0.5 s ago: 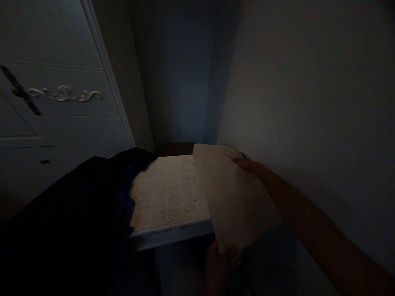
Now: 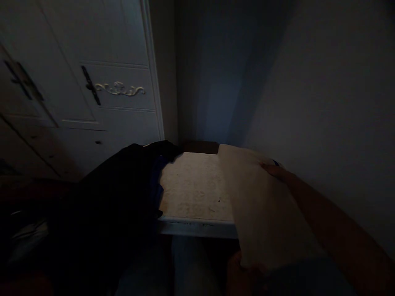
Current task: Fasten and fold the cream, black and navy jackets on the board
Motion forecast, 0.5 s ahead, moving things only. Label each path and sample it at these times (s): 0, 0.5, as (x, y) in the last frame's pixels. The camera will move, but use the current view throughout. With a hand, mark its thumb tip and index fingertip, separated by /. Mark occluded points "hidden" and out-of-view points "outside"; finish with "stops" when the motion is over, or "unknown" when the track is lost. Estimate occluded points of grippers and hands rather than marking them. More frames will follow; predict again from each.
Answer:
left hand: (264, 263)/(254, 255) (164, 223)/(159, 209)

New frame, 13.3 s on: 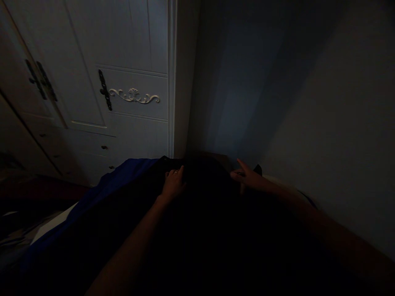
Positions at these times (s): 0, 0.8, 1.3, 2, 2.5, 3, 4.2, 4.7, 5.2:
black jacket: (207, 230) (198, 240) (195, 242) (195, 245) (192, 249) (196, 247) (199, 236) (197, 241) (201, 253)
left hand: (184, 182)/(183, 166) (174, 174)/(183, 167) (177, 197)/(184, 188) (173, 180)/(175, 178) (183, 183)/(181, 192) (179, 177)/(173, 168) (151, 152)/(150, 155) (185, 176)/(184, 175) (182, 189)/(186, 189)
right hand: (230, 175)/(235, 159) (238, 224)/(224, 204) (229, 204)/(222, 205) (237, 207)/(237, 210) (233, 257)/(232, 241) (237, 192)/(234, 181) (252, 168)/(252, 170) (220, 217)/(206, 195) unknown

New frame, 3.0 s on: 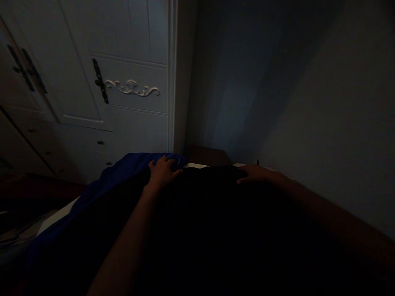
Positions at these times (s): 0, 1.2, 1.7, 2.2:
black jacket: (201, 234) (203, 224) (203, 227) (207, 237)
left hand: (182, 169)/(175, 160) (152, 146)/(151, 149) (189, 167)/(187, 167) (186, 180)/(190, 179)
right hand: (239, 183)/(234, 172) (252, 160)/(251, 162) (225, 203)/(210, 185) unknown

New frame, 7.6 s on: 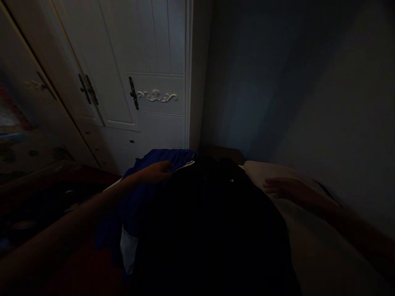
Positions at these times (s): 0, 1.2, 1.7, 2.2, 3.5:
black jacket: (213, 230) (193, 248) (202, 217) (207, 204) (213, 216)
left hand: (174, 176)/(175, 169) (139, 145)/(139, 152) (139, 73)/(136, 91) (177, 140)/(171, 129) (194, 194)/(190, 186)
right hand: (269, 185)/(262, 184) (288, 226)/(292, 203) unknown

